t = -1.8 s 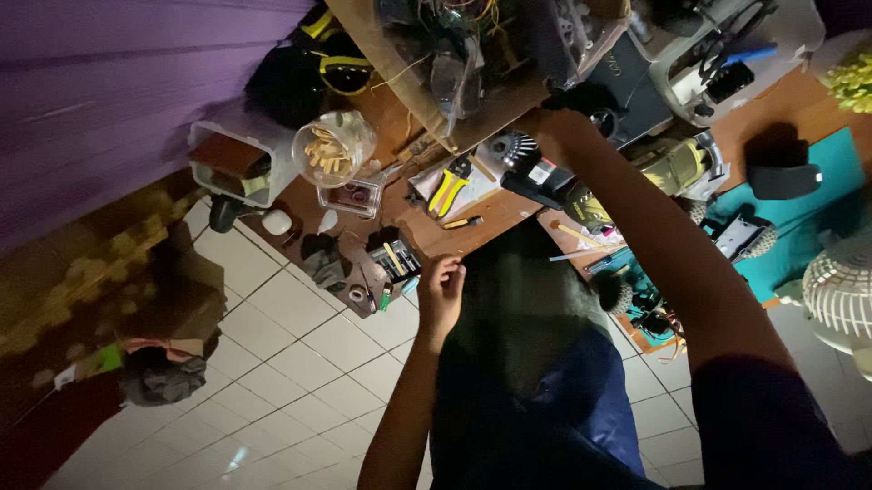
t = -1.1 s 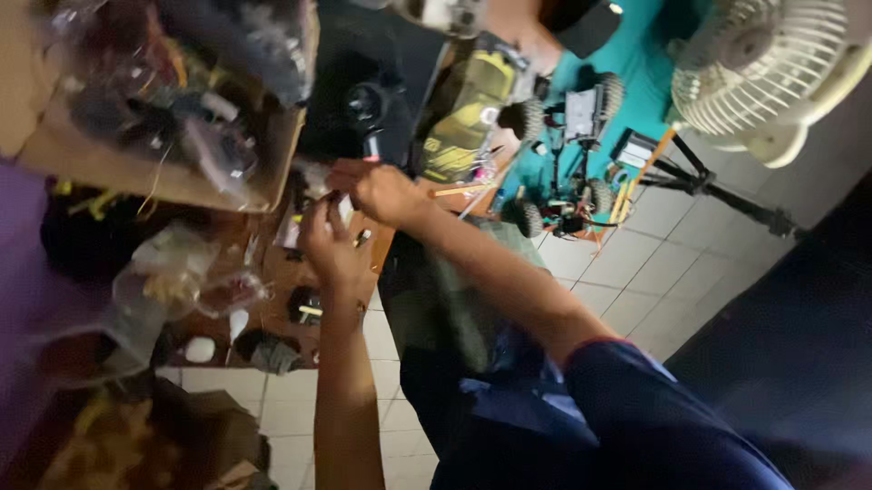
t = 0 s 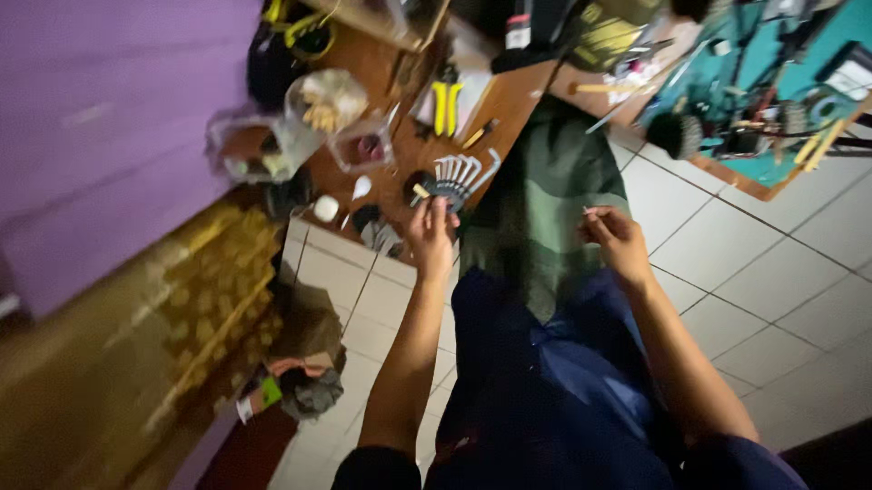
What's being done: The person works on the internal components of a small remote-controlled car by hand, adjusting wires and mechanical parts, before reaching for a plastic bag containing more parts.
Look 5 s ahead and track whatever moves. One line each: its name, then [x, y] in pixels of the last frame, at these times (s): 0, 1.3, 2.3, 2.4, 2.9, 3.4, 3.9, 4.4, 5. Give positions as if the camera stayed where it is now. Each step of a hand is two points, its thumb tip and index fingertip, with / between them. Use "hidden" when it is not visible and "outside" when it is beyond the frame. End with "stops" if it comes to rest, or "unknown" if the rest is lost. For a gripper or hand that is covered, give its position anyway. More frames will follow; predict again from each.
RC car chassis with large tires: [756, 88] [756, 88] [756, 88] [756, 88] [756, 88] [756, 88] [746, 169] [783, 205] [843, 172]
hex key set in black holder: [454, 182] [456, 215] stops
small silver hex key: hidden hidden hidden hidden hidden hidden [678, 281] [709, 294] [744, 293]
left hand: [438, 198]/[447, 200] [501, 314]/[493, 311] [655, 301]/[654, 291] [660, 315]/[666, 302] [701, 310]/[706, 312] [673, 287]/[672, 285] [669, 280]/[671, 277] [705, 303]/[702, 295] [742, 315]/[738, 307]
right hand: [588, 217]/[582, 216] [638, 433]/[618, 416] [661, 295]/[661, 291] [671, 298]/[672, 294] [701, 298]/[695, 293] [721, 283]/[712, 250] [723, 268]/[726, 233] [744, 290]/[763, 258] [766, 282]/[816, 255]

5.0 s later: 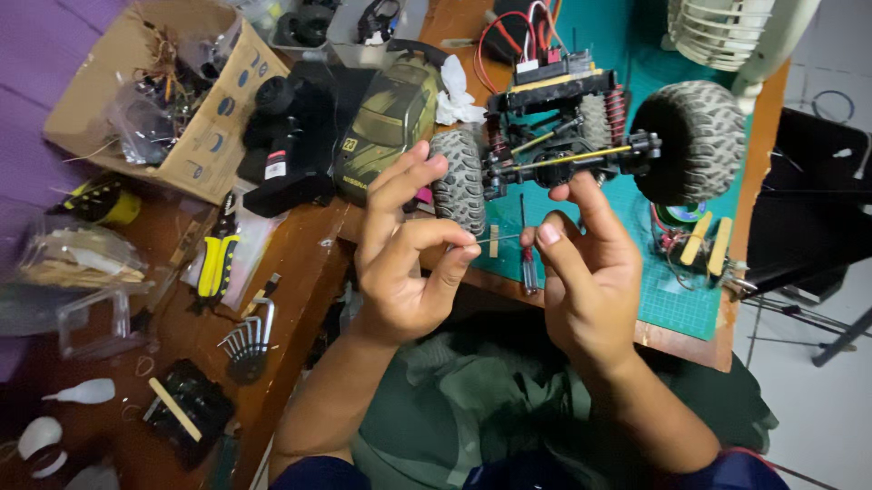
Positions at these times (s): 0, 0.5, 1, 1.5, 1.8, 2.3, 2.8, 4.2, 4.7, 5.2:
RC car chassis with large tires: [572, 136] [547, 82] [564, 85] [566, 88] [564, 93] [564, 92] [566, 94] [541, 107] [546, 107] [547, 109]
small silver hex key: [499, 240] [460, 184] [494, 141] hidden hidden hidden hidden hidden hidden hidden
left hand: [480, 243]/[463, 231] [447, 185]/[429, 174] [480, 164]/[473, 138] [498, 162]/[489, 133] [502, 159]/[494, 133] [509, 162]/[503, 134] [520, 169]/[517, 135] [519, 169]/[531, 144] [518, 175]/[532, 130] [516, 172]/[532, 133]
right hand: [545, 235]/[568, 175] [472, 200]/[559, 127] [470, 203]/[564, 138] [469, 203]/[557, 136] [468, 202]/[555, 136] [465, 206]/[550, 138] stops

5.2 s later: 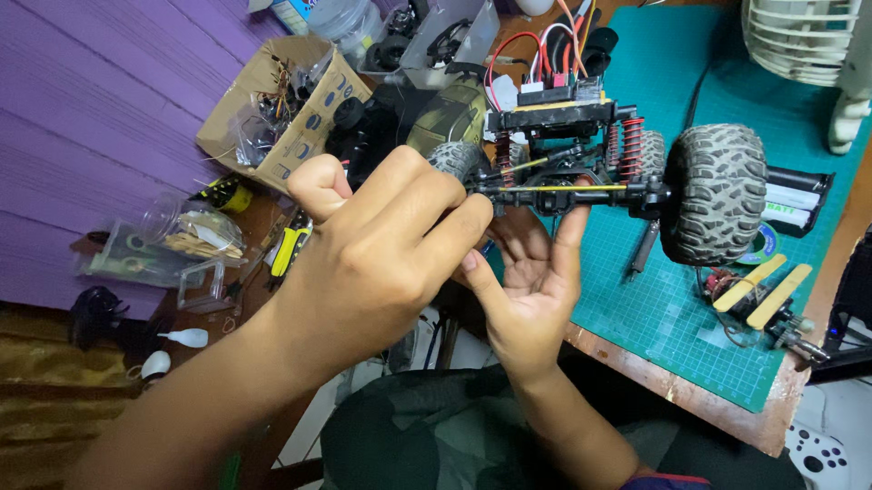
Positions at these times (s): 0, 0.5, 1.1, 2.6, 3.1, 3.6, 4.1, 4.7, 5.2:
RC car chassis with large tires: [567, 158] [569, 158] [568, 159] [569, 164] [569, 167] [568, 168] [572, 165] [568, 168] [575, 175]
left hand: [465, 243]/[480, 205] [470, 252]/[481, 209] [473, 252]/[492, 222] [486, 258]/[485, 231] [466, 239]/[467, 225] [469, 251]/[486, 222] [470, 271]/[480, 244] [490, 260]/[471, 245] [458, 273]/[474, 240]
right hand: [469, 258]/[581, 191] [468, 262]/[581, 195] [467, 264]/[577, 195] [465, 267]/[575, 205] [466, 267]/[581, 196] [466, 269]/[581, 198] [470, 270]/[581, 204] stops

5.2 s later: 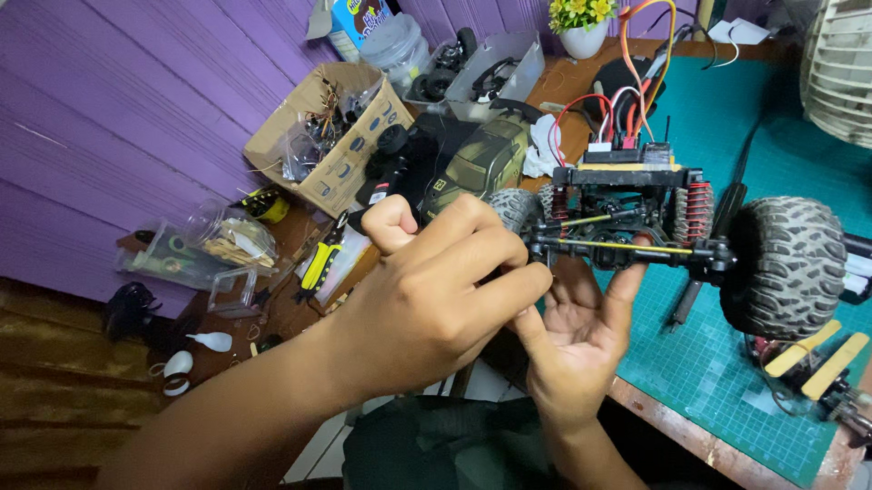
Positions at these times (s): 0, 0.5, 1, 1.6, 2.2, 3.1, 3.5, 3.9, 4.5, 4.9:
RC car chassis with large tires: [631, 214] [628, 215] [628, 214] [628, 219] [624, 221] [624, 219] [632, 218] [629, 197] [581, 216] [533, 220]
small silver hex key: hidden hidden hidden hidden hidden hidden [537, 279] [420, 192] [418, 220] [417, 237]
left hand: [518, 308]/[539, 278] [519, 308]/[536, 262] [526, 301]/[547, 261] [524, 301]/[536, 276] [522, 316]/[517, 308] [530, 315]/[541, 272] [522, 320]/[541, 286] [455, 233]/[442, 146] [476, 309]/[445, 186] [458, 297]/[444, 175]
right hand: [513, 305]/[643, 240] [515, 306]/[640, 238] [512, 307]/[642, 239] [514, 310]/[641, 243] [518, 312]/[635, 249] [519, 305]/[637, 249] [527, 305]/[644, 249] [533, 300]/[643, 235] [545, 303]/[631, 244] [692, 344]/[822, 328]

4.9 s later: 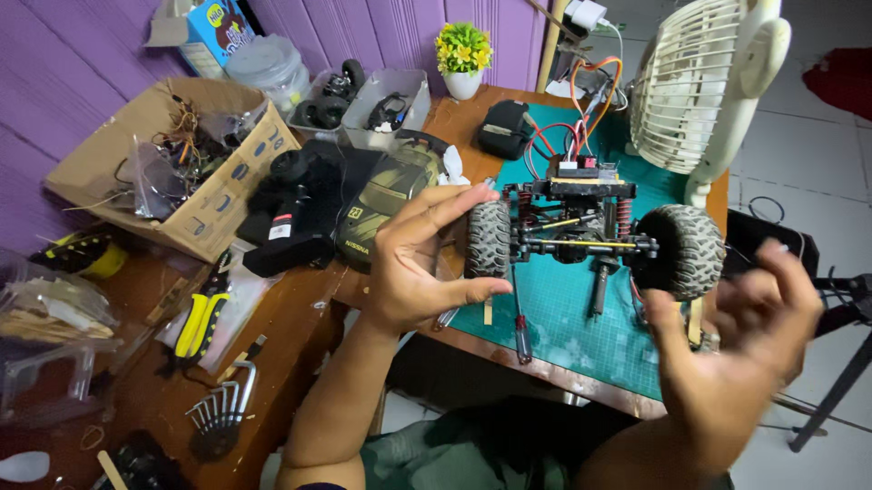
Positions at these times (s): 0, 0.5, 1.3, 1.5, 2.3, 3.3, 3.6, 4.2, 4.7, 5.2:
RC car chassis with large tires: [578, 220] [577, 223] [576, 218] [573, 220] [574, 218] [566, 221] [562, 222] [552, 231] stops
small silver hex key: [462, 247] [451, 267] [491, 297] hidden hidden hidden hidden hidden hidden hidden
left hand: [504, 296]/[485, 192] [515, 307]/[499, 234] [483, 319]/[477, 298] [450, 266]/[438, 221] [484, 292]/[470, 256] [475, 282]/[438, 207] [484, 286]/[465, 209] [474, 312]/[458, 220] [479, 307]/[466, 224] [479, 306]/[466, 226]
right hand: [660, 296]/[720, 269] [640, 267]/[656, 242] [637, 265]/[645, 254] [635, 267]/[644, 251] [638, 265]/[644, 254] [630, 269]/[639, 257] [626, 266]/[634, 262] [610, 273]/[628, 266] stops

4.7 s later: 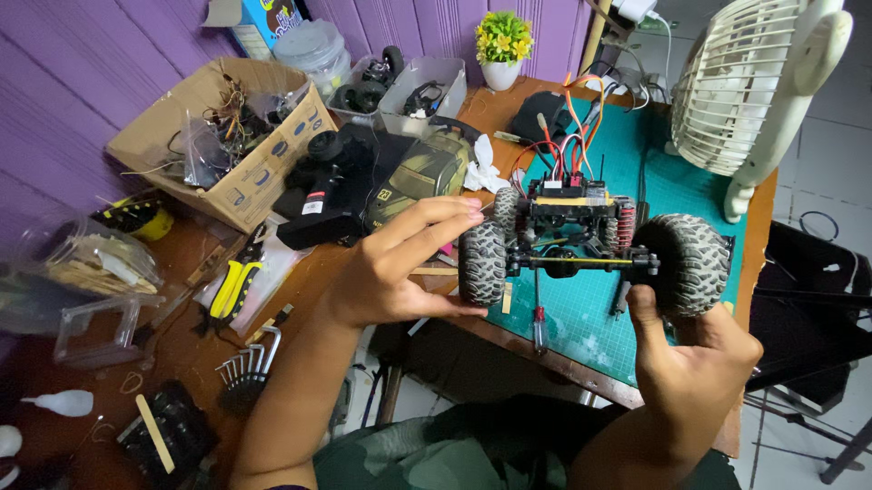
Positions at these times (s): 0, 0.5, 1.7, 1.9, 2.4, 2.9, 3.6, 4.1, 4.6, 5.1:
RC car chassis with large tires: [574, 234] [573, 232] [590, 219] [592, 226] [592, 232] [595, 235] [590, 235] [588, 236] [590, 239] [604, 235]
left hand: [483, 305]/[476, 216] [483, 304]/[475, 219] [481, 254]/[498, 255] [481, 261]/[494, 262] [476, 274]/[489, 280] [482, 294]/[490, 298] [486, 308]/[488, 317] [479, 329]/[490, 329] [508, 311]/[512, 286] [551, 295]/[545, 264]
right hand: [637, 282]/[656, 282] [636, 283]/[653, 281] [662, 267]/[657, 236] [620, 274]/[636, 244] [601, 273]/[645, 244] [602, 275]/[643, 245] [599, 276]/[633, 250] [598, 276]/[638, 247] [594, 283]/[644, 252] [604, 278]/[642, 261]

